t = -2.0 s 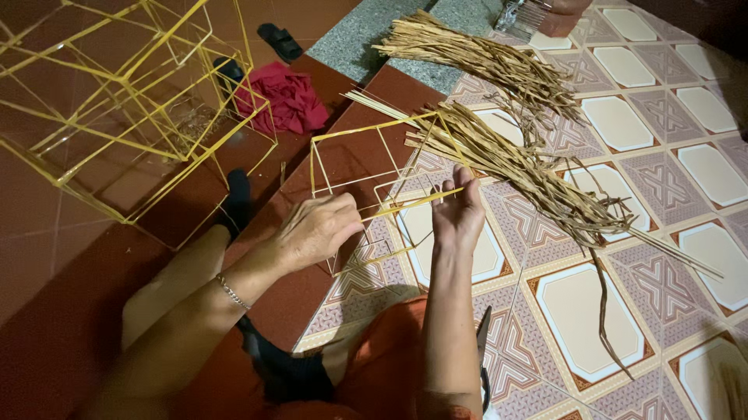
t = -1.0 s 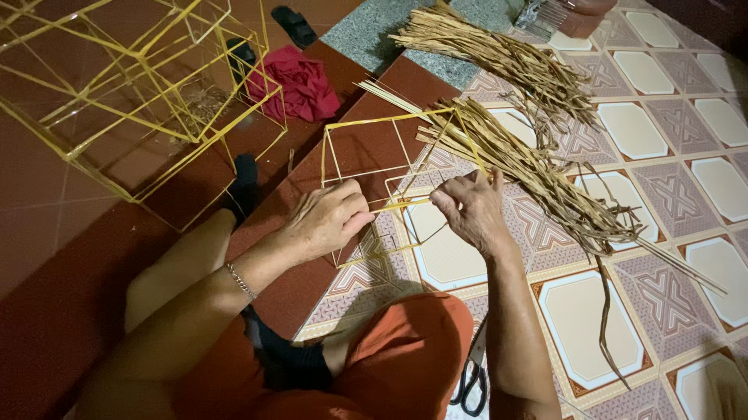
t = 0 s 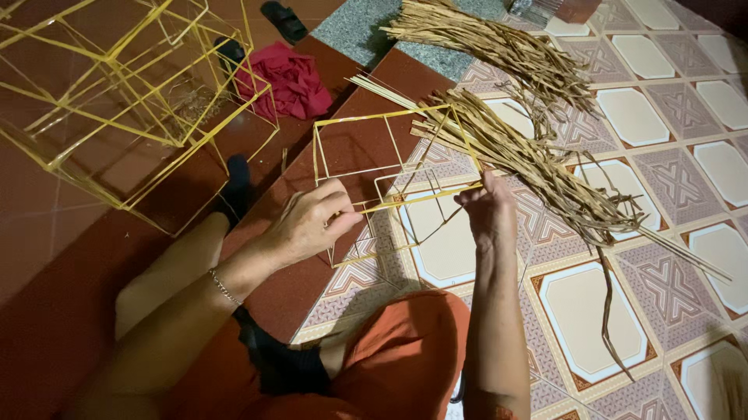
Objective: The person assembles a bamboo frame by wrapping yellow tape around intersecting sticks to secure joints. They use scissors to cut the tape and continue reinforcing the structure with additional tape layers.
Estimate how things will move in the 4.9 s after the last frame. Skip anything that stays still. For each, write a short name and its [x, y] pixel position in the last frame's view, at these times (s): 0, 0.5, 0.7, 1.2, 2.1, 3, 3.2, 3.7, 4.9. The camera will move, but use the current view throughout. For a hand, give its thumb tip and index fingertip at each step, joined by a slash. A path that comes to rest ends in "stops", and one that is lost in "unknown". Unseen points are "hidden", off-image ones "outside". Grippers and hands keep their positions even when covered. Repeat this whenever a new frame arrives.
small bamboo stick frame: [394, 184] [391, 185] [393, 186] [395, 184] [390, 184] [375, 183] [376, 180] [387, 177] [388, 202]
roll of yellow tape: hidden [342, 225] [344, 225] [339, 221] [329, 229] [310, 248] [314, 245] [305, 237] [368, 228]
left hand: [358, 218]/[345, 218] [355, 210]/[357, 211] [357, 212]/[357, 212] [359, 217]/[349, 216] [347, 241]/[348, 188] [312, 236]/[315, 242] [315, 238]/[318, 240] [316, 223]/[328, 236] [375, 210]/[368, 223]
right hand: [490, 171]/[488, 185] [489, 174]/[472, 181] [491, 175]/[477, 186] [493, 172]/[480, 192] [370, 212]/[372, 210] [359, 210]/[362, 199] [341, 213]/[349, 198] [396, 159]/[391, 169] [476, 233]/[472, 229]

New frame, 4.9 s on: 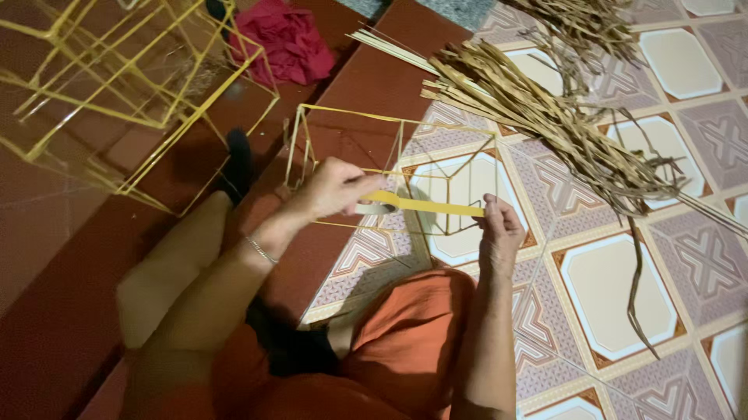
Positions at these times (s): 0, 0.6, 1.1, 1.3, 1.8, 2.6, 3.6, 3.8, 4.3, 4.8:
small bamboo stick frame: [395, 173] [389, 170] [390, 168] [391, 168] [386, 172] [377, 176] [370, 176] [371, 170] [375, 165] [373, 163]
roll of yellow tape: [372, 203] [279, 196] [268, 184] [265, 187] [258, 195] [244, 210] hidden hidden hidden hidden
left hand: [380, 184]/[372, 197] [285, 180]/[280, 188] [287, 175]/[258, 182] [286, 178]/[258, 182] [280, 193]/[277, 197] [294, 219]/[294, 216] [326, 242]/[310, 247] [336, 243]/[322, 249] [345, 250]/[339, 247] [347, 244]/[338, 243]
right hand: [492, 204]/[488, 199] [499, 203]/[495, 202] [495, 198]/[493, 200] [496, 199]/[493, 198] [494, 201]/[497, 196] [414, 199]/[415, 196] [462, 192]/[481, 170] [415, 210]/[398, 197] [409, 200]/[402, 200] [421, 184]/[418, 161]

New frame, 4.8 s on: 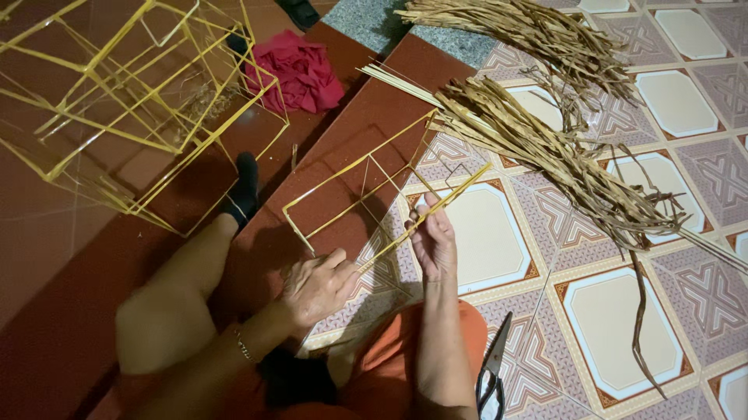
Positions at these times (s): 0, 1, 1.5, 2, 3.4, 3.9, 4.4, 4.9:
small bamboo stick frame: [383, 196] [384, 195] [382, 194] [388, 192] [390, 190] [398, 186] [411, 182] [423, 184]
roll of yellow tape: hidden hidden hidden hidden hidden [323, 311] [394, 285] [388, 268]
left hand: [357, 276]/[348, 275] [355, 274]/[344, 278] [351, 280]/[345, 281] [359, 272]/[353, 270] [365, 278]/[364, 261] [337, 327]/[333, 314] [391, 301]/[395, 292] [399, 266]/[400, 260]
right hand: [430, 217]/[427, 194] [481, 178]/[480, 170] [487, 174]/[485, 169] [471, 182]/[463, 179] [374, 266]/[371, 249] [401, 250]/[389, 249] [444, 252]/[432, 236] [432, 270]/[454, 246]

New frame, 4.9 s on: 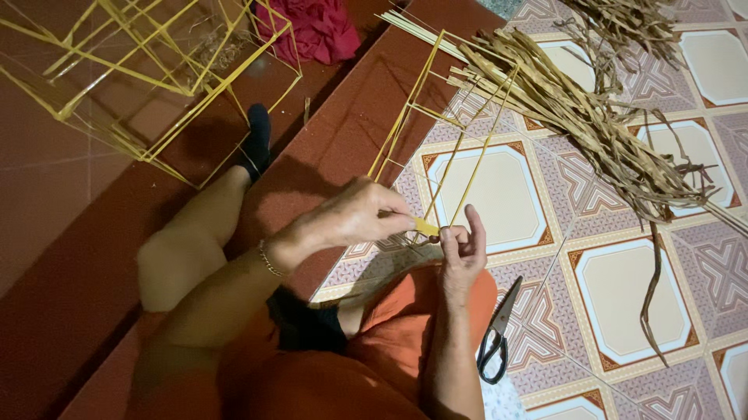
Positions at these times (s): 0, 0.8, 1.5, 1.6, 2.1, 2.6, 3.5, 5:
small bamboo stick frame: [442, 142] [440, 141] [439, 141] [440, 141] [421, 124] [423, 124] [418, 120] [418, 118]
roll of yellow tape: [400, 225] hidden hidden hidden hidden hidden [353, 202] hidden
left hand: [411, 223]/[413, 218] [358, 186]/[341, 191] [363, 188]/[372, 190] [365, 195]/[362, 197] [390, 208]/[382, 207] [393, 210]/[381, 215] [388, 210]/[388, 210] [386, 208]/[398, 208]
right hand: [444, 233]/[470, 210] [447, 232]/[464, 226] [450, 232]/[464, 227] [450, 232]/[463, 227] [476, 209]/[483, 204] [472, 209]/[479, 202] [468, 200]/[472, 196] [490, 202]/[477, 193]

